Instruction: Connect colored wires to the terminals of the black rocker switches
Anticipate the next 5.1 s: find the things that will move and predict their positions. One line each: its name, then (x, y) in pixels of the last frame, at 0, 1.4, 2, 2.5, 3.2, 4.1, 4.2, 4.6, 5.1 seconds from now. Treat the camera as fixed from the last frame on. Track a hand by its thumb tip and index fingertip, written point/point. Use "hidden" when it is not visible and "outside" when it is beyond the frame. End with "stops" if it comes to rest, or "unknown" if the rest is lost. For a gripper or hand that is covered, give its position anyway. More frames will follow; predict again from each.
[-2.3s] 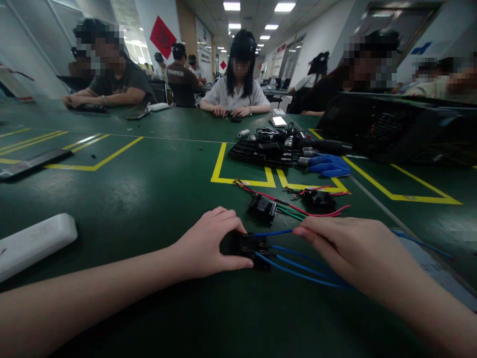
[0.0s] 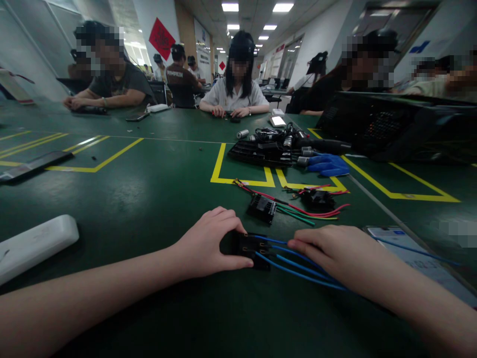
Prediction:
dark blue wire: (286, 243) (291, 231) (291, 233) (290, 242) (294, 232) (292, 234) (291, 236) (287, 251) (294, 236)
right hand: (292, 240)/(303, 257) (305, 229)/(305, 236) (305, 230)/(306, 240) (295, 237)/(304, 253) (305, 227)/(303, 237) (303, 230)/(305, 243) (297, 233)/(304, 248) (293, 248)/(304, 268) (309, 235)/(309, 246)

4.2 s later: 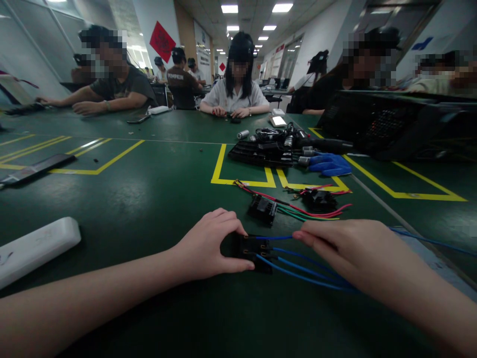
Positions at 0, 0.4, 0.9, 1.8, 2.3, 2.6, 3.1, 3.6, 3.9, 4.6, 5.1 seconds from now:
dark blue wire: (291, 237) (287, 252) (294, 237) (294, 235) (293, 238) (291, 237) (293, 239) (291, 244) (290, 236) (288, 245) (291, 232)
right hand: (296, 234)/(304, 249) (293, 249)/(305, 269) (309, 236)/(309, 247) (310, 231)/(307, 241) (297, 234)/(304, 248) (310, 237)/(310, 243) (297, 232)/(303, 245) (297, 238)/(303, 252) (297, 230)/(300, 244) (295, 240)/(306, 258) (301, 230)/(307, 239)

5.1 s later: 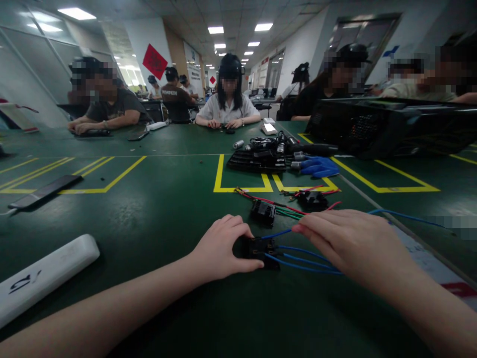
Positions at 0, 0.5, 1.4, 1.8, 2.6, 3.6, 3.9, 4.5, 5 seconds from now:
black switch block: (260, 251) (259, 253) (259, 252) (259, 252) (259, 252) (259, 253) (258, 252) (256, 250) (252, 245)
dark blue wire: (290, 231) (283, 241) (283, 247) (275, 237) (296, 202) (294, 231) stops
blue wire: (303, 252) (303, 252) (303, 252) (303, 252) (303, 252) (299, 255) (315, 253) (315, 240) (295, 238)
left hand: (262, 266)/(249, 247) (259, 267)/(250, 245) (258, 268)/(248, 248) (258, 267)/(248, 248) (258, 268)/(248, 249) (255, 266)/(258, 245) (254, 266)/(255, 246) (251, 263)/(250, 244) (248, 258)/(250, 239)
right hand: (297, 228)/(304, 236) (287, 237)/(300, 253) (288, 242)/(299, 256) (283, 232)/(300, 247) (291, 204)/(303, 223) (304, 262)/(320, 275) (323, 276)/(328, 275) (321, 247)/(322, 260) (298, 238)/(309, 254)

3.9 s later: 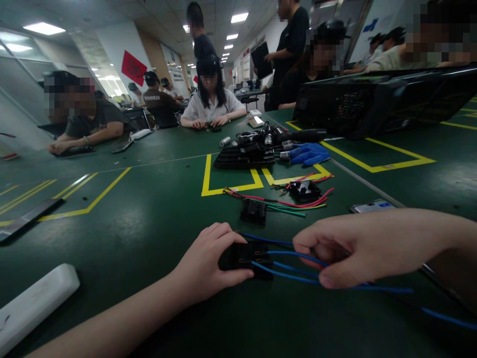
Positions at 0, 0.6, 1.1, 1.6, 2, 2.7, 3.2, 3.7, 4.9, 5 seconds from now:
black switch block: (251, 257) (248, 254) (244, 249) stops
blue wire: (306, 257) (305, 239) (285, 237) (284, 235) (284, 241) (281, 243) (281, 248) (280, 239) stops
left hand: (248, 273)/(247, 251) (244, 270)/(242, 249) (241, 265)/(242, 244) (242, 264)/(240, 244) (244, 265)/(239, 245) (244, 268)/(235, 249) stops
right hand: (318, 280)/(323, 277) (313, 246)/(317, 259) (290, 236)/(304, 252) (287, 234)/(306, 250) (285, 239)/(305, 255) (280, 244)/(308, 261) (281, 247)/(302, 262) (280, 238)/(306, 254) (275, 230)/(300, 247) (279, 235)/(301, 250)

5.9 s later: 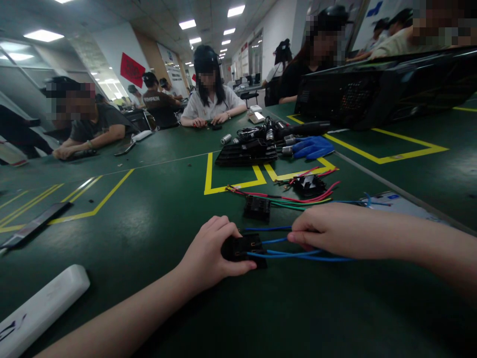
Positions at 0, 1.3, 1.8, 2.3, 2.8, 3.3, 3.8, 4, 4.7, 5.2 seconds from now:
blue wire: (286, 240) (285, 236) (283, 233) (283, 232) (286, 240) (284, 234) (284, 227) (298, 204) (275, 227) (307, 228)
blue wire: (300, 257) (300, 257) (300, 257) (300, 257) (300, 257) (300, 257) (300, 257) (300, 257) (300, 257) (273, 260)
right hand: (287, 236)/(310, 252) (286, 232)/(309, 247) (284, 228)/(308, 242) (285, 229)/(311, 244) (287, 237)/(311, 253) (286, 230)/(313, 245) (285, 223)/(309, 238) (293, 204)/(320, 222) (278, 224)/(271, 228) (279, 266)/(289, 267)

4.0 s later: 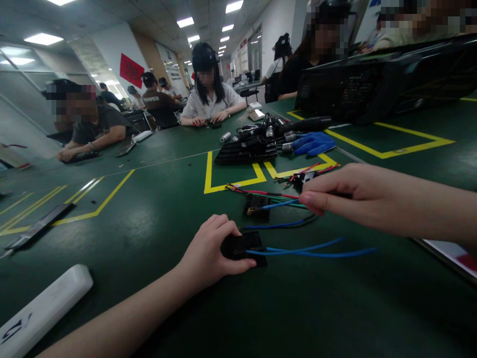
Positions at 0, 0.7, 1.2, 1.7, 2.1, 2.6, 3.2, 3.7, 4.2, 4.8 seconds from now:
blue wire: (297, 201) (275, 224) (307, 225) stops
blue wire: (306, 254) (306, 254) (272, 258) (270, 261) (273, 269) (267, 255) (272, 265) (262, 264) (267, 260) (266, 256)
right hand: (291, 200)/(319, 218) (278, 222)/(271, 226) (278, 263)/(289, 265) (295, 274)/(279, 274) (298, 284)/(287, 289) (299, 269)/(281, 272) (295, 274)/(289, 282) (292, 279)/(276, 278) (293, 273)/(282, 276) (285, 259)/(282, 269)

